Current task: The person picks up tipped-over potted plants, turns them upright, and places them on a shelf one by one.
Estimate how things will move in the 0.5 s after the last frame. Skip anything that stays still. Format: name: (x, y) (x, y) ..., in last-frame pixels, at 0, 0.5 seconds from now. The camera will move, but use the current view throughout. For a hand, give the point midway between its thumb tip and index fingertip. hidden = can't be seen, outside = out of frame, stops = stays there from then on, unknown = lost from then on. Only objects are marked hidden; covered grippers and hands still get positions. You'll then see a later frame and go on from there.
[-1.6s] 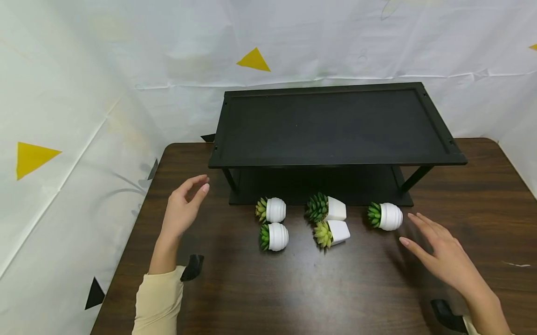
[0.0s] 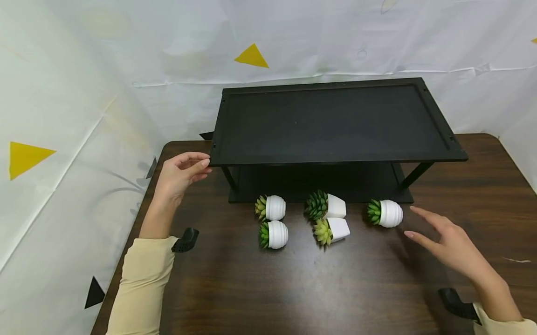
right hand: (405, 219) (393, 212)

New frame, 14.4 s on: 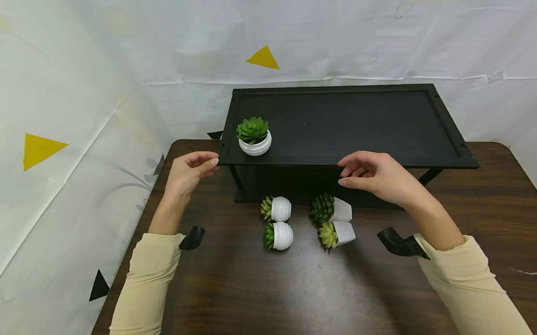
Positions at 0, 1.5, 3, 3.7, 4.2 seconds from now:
right hand: (338, 174) (346, 224) (342, 232) stops

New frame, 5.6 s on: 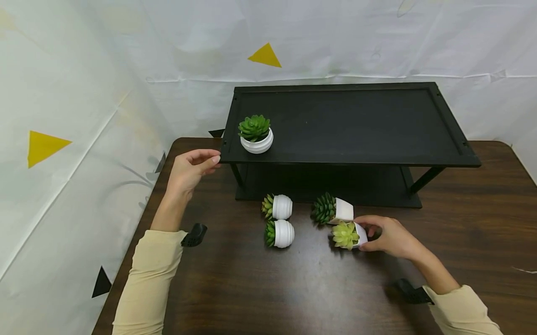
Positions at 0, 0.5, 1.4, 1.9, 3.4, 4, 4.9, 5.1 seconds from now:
yellow-green succulent in square white pot: (349, 235) (359, 232) (373, 233) (373, 233) (376, 224) (373, 215) (358, 192) (355, 187)
right hand: (354, 231) (364, 230) (373, 232) (374, 231) (377, 223) (376, 216) (361, 193) (358, 188)

